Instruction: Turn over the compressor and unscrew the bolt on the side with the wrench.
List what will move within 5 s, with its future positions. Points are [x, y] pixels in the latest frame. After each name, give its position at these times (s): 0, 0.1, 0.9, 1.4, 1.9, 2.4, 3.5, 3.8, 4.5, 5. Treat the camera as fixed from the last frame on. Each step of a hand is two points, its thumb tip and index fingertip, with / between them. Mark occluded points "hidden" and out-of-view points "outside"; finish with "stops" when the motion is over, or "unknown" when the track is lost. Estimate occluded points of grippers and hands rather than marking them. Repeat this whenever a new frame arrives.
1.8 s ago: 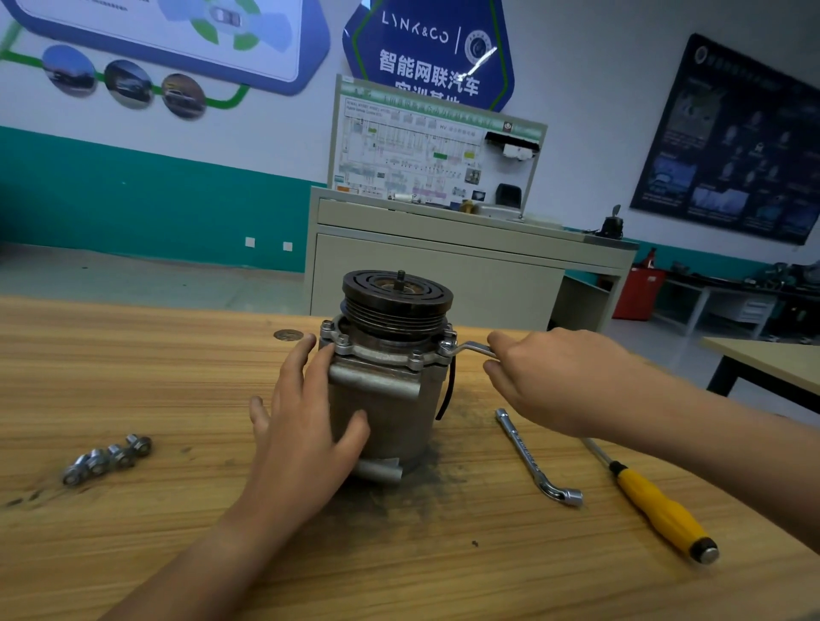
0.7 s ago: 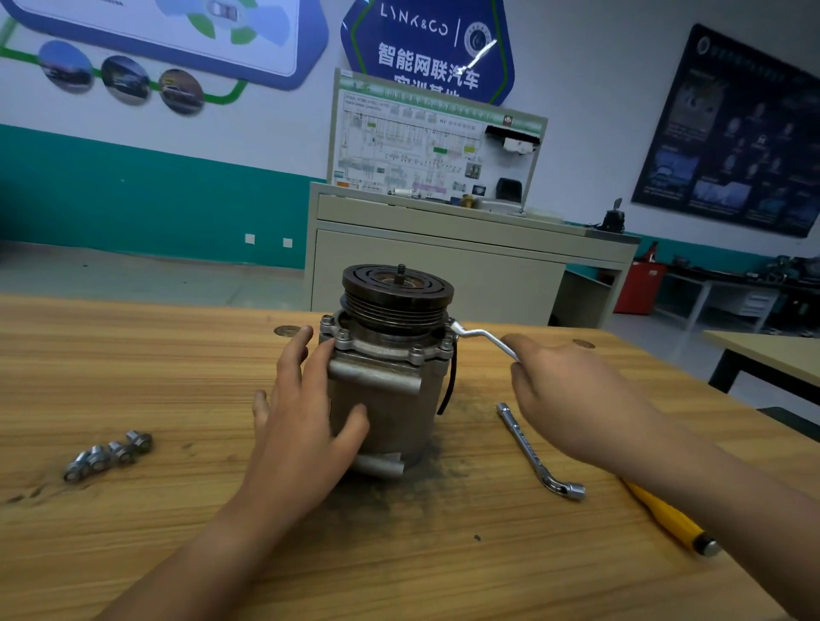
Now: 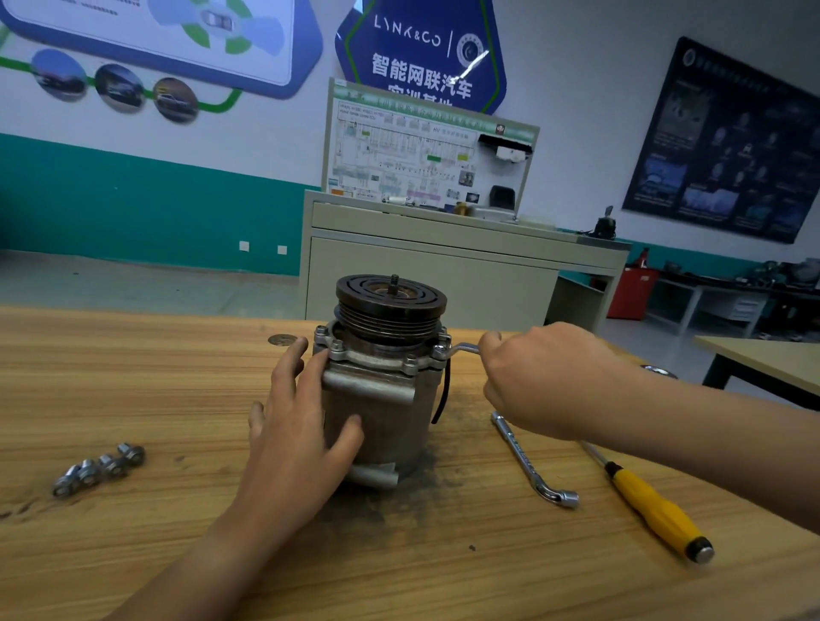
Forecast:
silver offset ring wrench: [545, 359] [536, 351] [524, 371] [541, 368] [537, 352] [500, 324] [526, 343] [455, 312] [543, 379] [541, 352]
right hand: [488, 357]/[493, 354] [508, 355]/[495, 341] [510, 373]/[501, 363] [498, 365]/[488, 357] [504, 350]/[500, 346] [475, 306]/[474, 301] [513, 346]/[496, 337] [459, 314]/[431, 297] [525, 365]/[475, 326] [524, 351]/[474, 306]

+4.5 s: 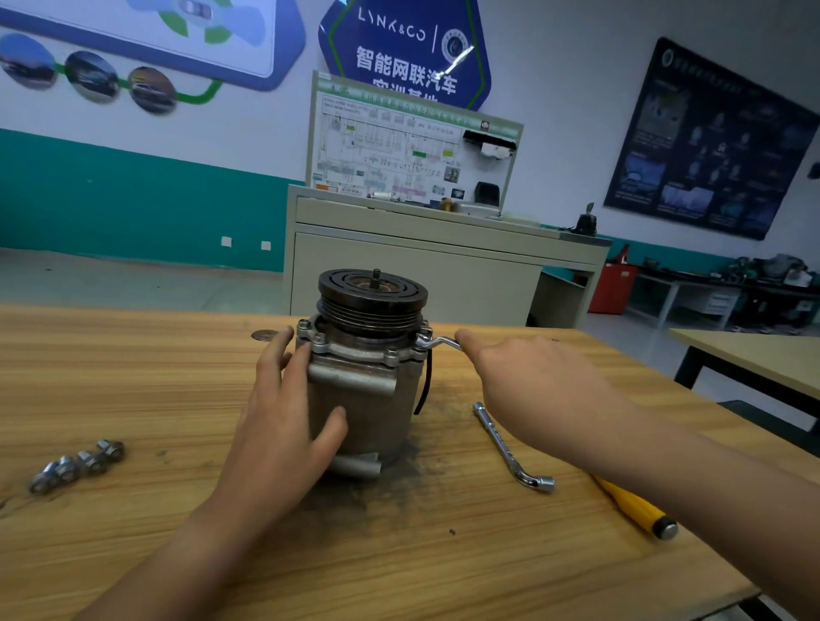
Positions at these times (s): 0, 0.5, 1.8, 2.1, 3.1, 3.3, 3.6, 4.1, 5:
silver offset ring wrench: [519, 368] [517, 342] [515, 363] [512, 345] [506, 372] [515, 360] [505, 336] [490, 284] [515, 337]
right hand: [502, 354]/[454, 317] [501, 341]/[453, 298] [488, 358]/[484, 366] [496, 344]/[481, 330] [489, 367]/[471, 349] [483, 358]/[468, 359] [493, 337]/[465, 323] [468, 278]/[461, 268] [459, 329]/[449, 320]

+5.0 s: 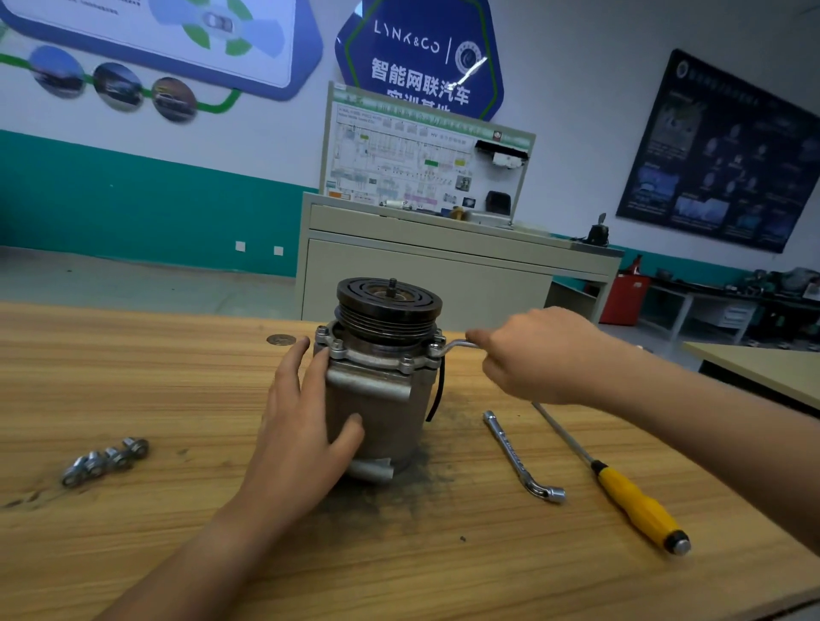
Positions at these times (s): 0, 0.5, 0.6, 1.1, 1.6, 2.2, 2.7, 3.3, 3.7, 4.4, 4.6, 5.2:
silver offset ring wrench: [528, 347] [495, 329] [511, 298] [525, 376] [450, 314] [524, 369] [534, 362] [455, 319] [524, 332] [520, 368] [526, 370] [484, 320]
right hand: [473, 339]/[463, 329] [465, 305]/[464, 297] [491, 303]/[491, 299] [495, 364]/[470, 329] [464, 326]/[435, 305] [499, 368]/[481, 314] [481, 354]/[465, 344] [473, 330]/[449, 312] [503, 321]/[497, 326] [489, 361]/[467, 349] [492, 366]/[470, 355] [483, 321]/[456, 306]

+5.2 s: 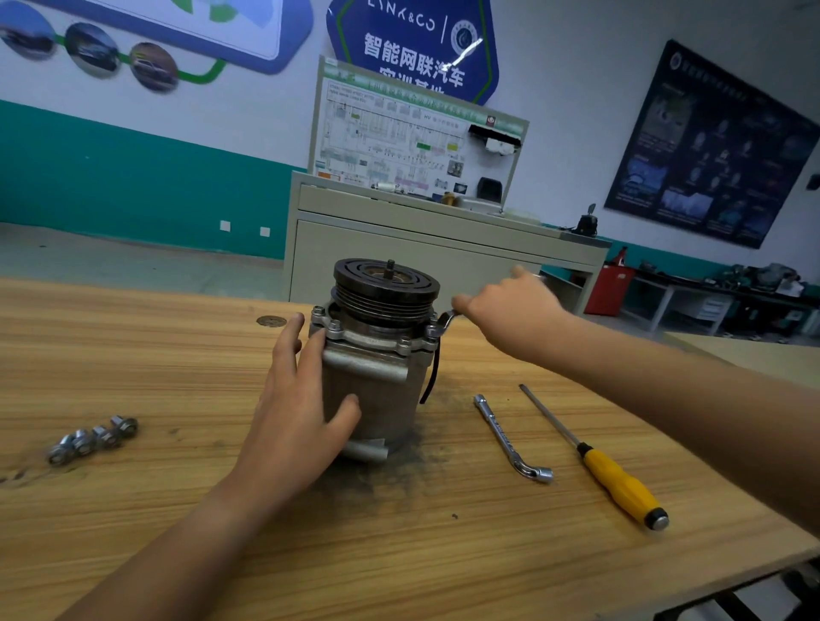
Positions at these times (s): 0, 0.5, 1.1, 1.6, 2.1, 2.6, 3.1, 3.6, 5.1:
silver offset ring wrench: [480, 305] [517, 323] [513, 337] [490, 309] [518, 360] [513, 331] [503, 329] [461, 301] [453, 306]
right hand: [479, 306]/[452, 291] [500, 318]/[491, 304] [484, 331]/[465, 313] [470, 291]/[467, 286] [487, 346]/[472, 338] [488, 330]/[479, 330] [488, 331]/[478, 330] [468, 311]/[448, 292] [455, 312]/[432, 292]

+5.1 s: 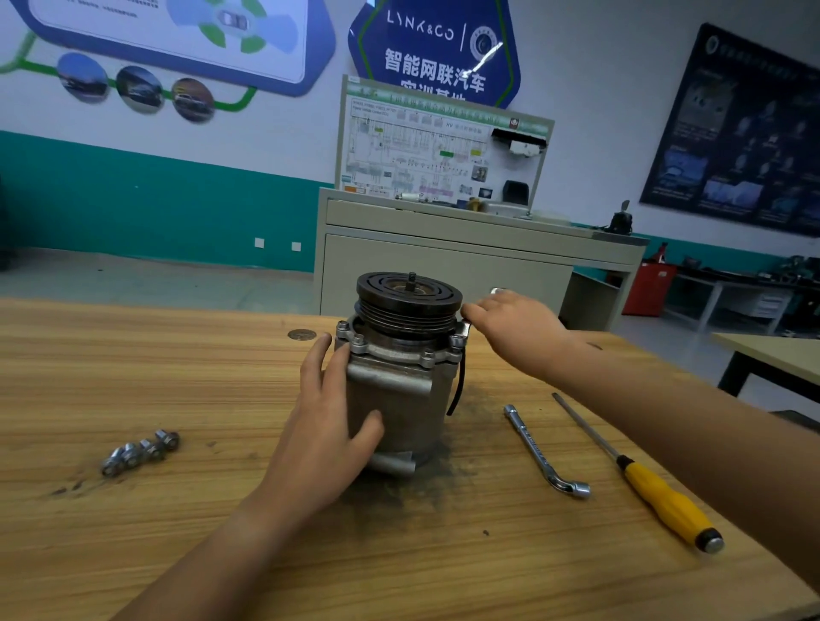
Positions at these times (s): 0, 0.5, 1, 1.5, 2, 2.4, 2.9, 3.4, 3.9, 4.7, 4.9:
silver offset ring wrench: [478, 315] [536, 368] [537, 343] [552, 422] [532, 443] [521, 439] [512, 444] [553, 425] [527, 403] [565, 371] [567, 363]
metal compressor with black pulley: [401, 373] [402, 375] [401, 374] [405, 375] [405, 375] [405, 375] [405, 375] [405, 375] [403, 375] [417, 373] [418, 373]
steel bolt: [457, 342] [457, 342] [457, 342] [457, 342] [399, 323] [331, 301] [91, 490] [106, 493] stops
left hand: [381, 403]/[348, 329] [382, 404]/[346, 329] [383, 407]/[347, 330] [407, 366]/[402, 318] [461, 342]/[458, 343] [334, 309]/[350, 295] [100, 495]/[105, 483] [360, 434]/[316, 328] [412, 394]/[342, 305] [425, 375]/[358, 305] [420, 378]/[368, 310]
right hand: [481, 321]/[456, 302] [512, 361]/[498, 346] [514, 340]/[497, 328] [540, 381]/[533, 405] [511, 424]/[494, 454] [499, 430]/[476, 449] [488, 433]/[461, 440] [542, 403]/[506, 419] [500, 389]/[481, 380] [537, 376]/[511, 340] [539, 369]/[515, 342]

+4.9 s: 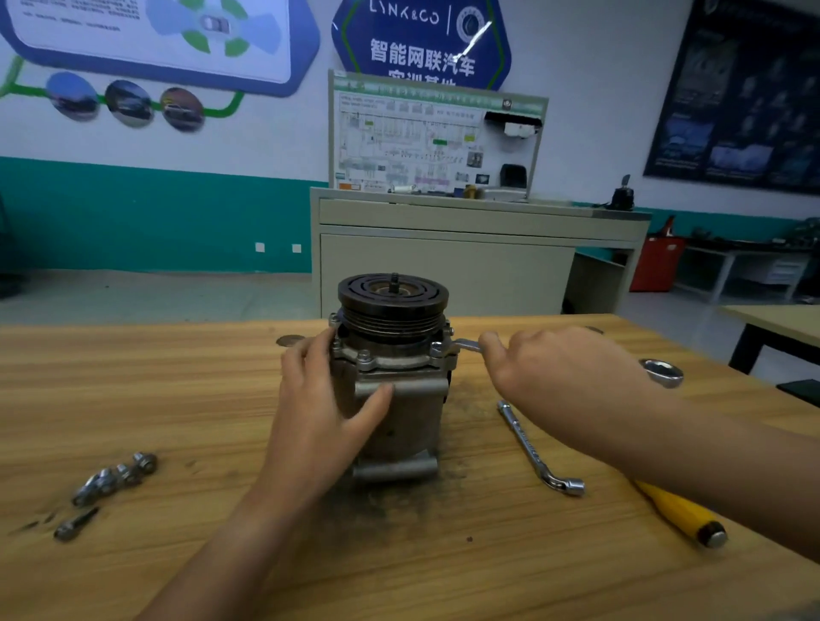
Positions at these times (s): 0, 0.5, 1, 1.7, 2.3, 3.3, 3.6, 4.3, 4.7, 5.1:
silver offset ring wrench: [545, 359] [541, 372] [526, 341] [512, 365] [545, 364] [532, 378] [534, 372] [537, 374] [540, 370] [530, 336]
left hand: [391, 385]/[337, 316] [400, 415]/[356, 335] [395, 410]/[375, 340] [390, 398]/[373, 341] [389, 403]/[372, 340] [388, 406]/[371, 341] [386, 407]/[370, 341] stops
right hand: [516, 367]/[491, 339] [500, 374]/[483, 351] [501, 347]/[477, 321] [485, 356]/[468, 334] [513, 354]/[484, 337] [516, 374]/[475, 319] [513, 363]/[471, 324] [509, 360]/[478, 328] [509, 355]/[472, 319] [508, 340]/[475, 314]

